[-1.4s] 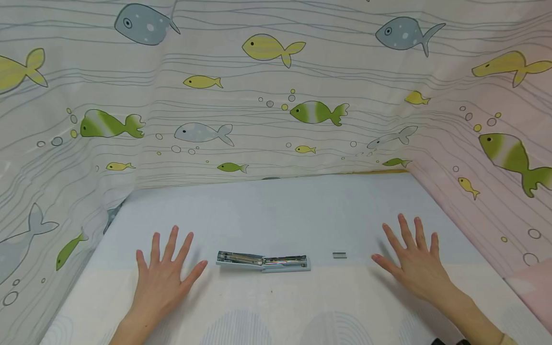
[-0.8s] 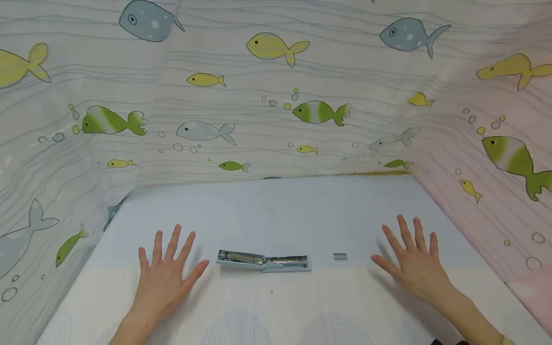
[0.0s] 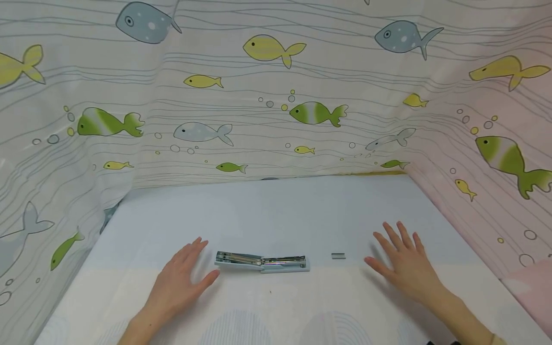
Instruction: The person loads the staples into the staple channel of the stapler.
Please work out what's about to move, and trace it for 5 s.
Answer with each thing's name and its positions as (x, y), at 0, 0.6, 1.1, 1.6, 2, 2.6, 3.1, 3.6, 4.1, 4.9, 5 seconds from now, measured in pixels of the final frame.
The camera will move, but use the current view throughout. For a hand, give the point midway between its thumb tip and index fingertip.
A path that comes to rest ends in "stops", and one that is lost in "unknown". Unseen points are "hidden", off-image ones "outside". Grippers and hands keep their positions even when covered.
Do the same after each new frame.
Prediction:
left hand: (207, 258) (217, 257) (224, 258) stops
right hand: (367, 249) (361, 255) (359, 255) (355, 257) (349, 257) (344, 257) (340, 257) stops

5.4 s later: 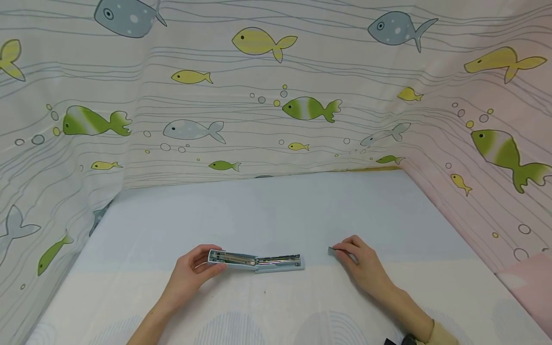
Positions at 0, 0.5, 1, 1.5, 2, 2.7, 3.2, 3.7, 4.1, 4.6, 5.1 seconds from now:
silver strip of staples: (334, 250) (334, 250) (334, 249) (334, 249) (334, 248) (333, 249) (331, 248) (329, 247) (327, 246) (322, 244) (311, 246)
right hand: (332, 255) (333, 252) (333, 250) (333, 250) (332, 252) (331, 252) (329, 252) (326, 251) (324, 249) (319, 247) (309, 249)

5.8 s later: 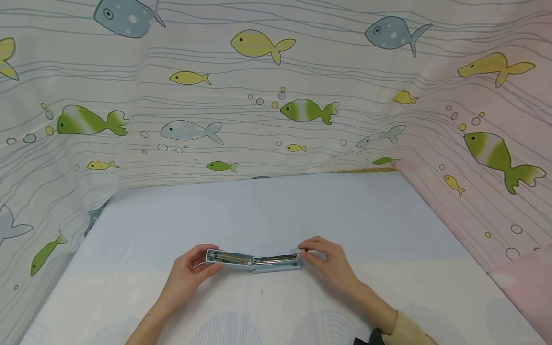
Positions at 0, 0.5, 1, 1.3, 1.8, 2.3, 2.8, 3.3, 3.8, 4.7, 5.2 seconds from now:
silver strip of staples: (298, 251) (292, 253) (287, 256) (285, 257) stops
right hand: (294, 254) (289, 256) (284, 259) (281, 259) (280, 260) stops

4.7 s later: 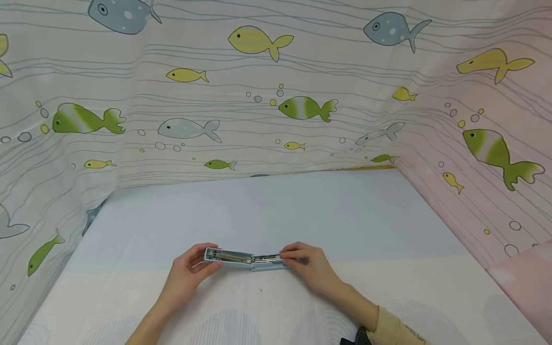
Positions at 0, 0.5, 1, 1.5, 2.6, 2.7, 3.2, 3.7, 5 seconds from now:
light blue stapler: (252, 260) (253, 260) (253, 260) (252, 260) (253, 260) (253, 260) (255, 259) (258, 259) (265, 258)
left hand: (214, 257) (213, 256) (213, 257) (214, 257) (214, 257) (214, 256) (219, 251) (226, 251) (241, 246)

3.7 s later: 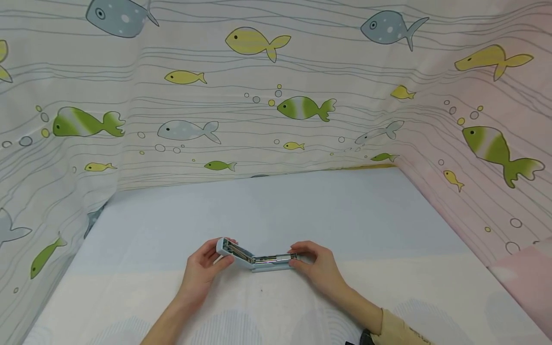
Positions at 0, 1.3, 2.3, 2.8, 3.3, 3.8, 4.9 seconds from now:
light blue stapler: (258, 260) (265, 258) (271, 257) (273, 255) stops
left hand: (225, 252) (240, 247) (259, 246) (265, 248) (270, 249) stops

